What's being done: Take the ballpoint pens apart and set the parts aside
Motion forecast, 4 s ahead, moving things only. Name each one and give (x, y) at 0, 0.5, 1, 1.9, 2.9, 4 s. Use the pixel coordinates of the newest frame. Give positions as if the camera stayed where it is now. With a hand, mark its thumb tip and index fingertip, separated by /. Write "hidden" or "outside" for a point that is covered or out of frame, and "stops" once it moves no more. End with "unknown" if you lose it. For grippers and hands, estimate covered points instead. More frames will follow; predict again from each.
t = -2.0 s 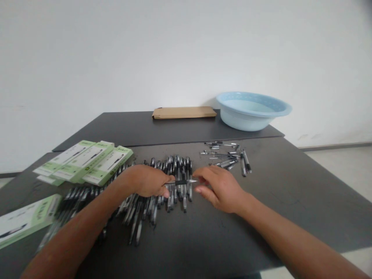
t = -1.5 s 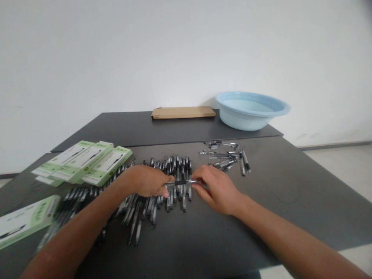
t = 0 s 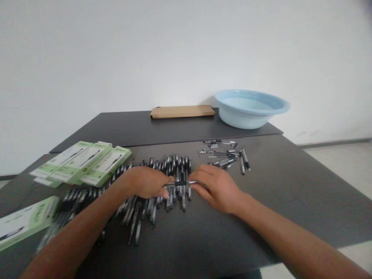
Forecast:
left hand: (166, 195)/(172, 187) (166, 196)/(173, 184) (166, 196)/(172, 188) (165, 195)/(171, 183) (163, 194)/(171, 178) (163, 193)/(168, 187)
right hand: (192, 188)/(191, 184) (190, 195)/(192, 182) (190, 191)/(191, 184) (190, 187)/(191, 187) (230, 149)/(230, 149) (200, 178)/(197, 174)

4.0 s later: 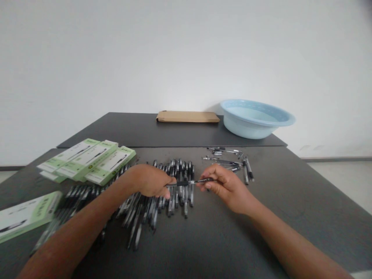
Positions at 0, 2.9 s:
pen cap with black clip: (206, 181) (195, 187)
left hand: (168, 196)/(173, 191) (175, 201)/(183, 179)
right hand: (207, 184)/(204, 180) (194, 192)/(190, 188)

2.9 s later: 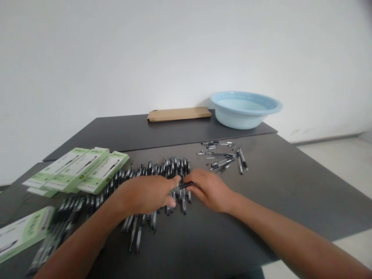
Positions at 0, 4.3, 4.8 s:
clear pen barrel with black grip: hidden (224, 149) (197, 169)
right hand: (188, 189)/(185, 186) (225, 153)/(224, 152) (195, 174)/(197, 172)

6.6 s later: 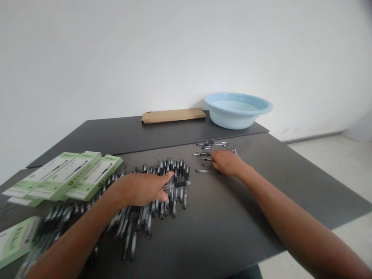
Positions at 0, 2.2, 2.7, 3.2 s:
clear pen barrel with black grip: (175, 185) hidden (168, 178) (168, 178)
thin black ink refill: hidden (207, 159) (204, 165) (197, 171)
right hand: (215, 161)/(214, 161) (202, 161)/(198, 164) (198, 170)/(194, 169) (191, 185)/(186, 172)

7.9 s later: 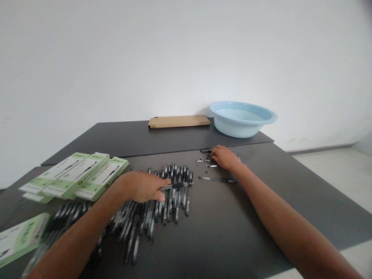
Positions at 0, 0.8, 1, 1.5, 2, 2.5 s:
small silver pen tip cone: hidden hidden hidden hidden (209, 164) (199, 173)
right hand: (213, 156)/(213, 155) (207, 152)/(206, 151) (209, 151)/(209, 150) (210, 156)/(210, 160) (208, 158)/(207, 164) (199, 171)/(200, 170)

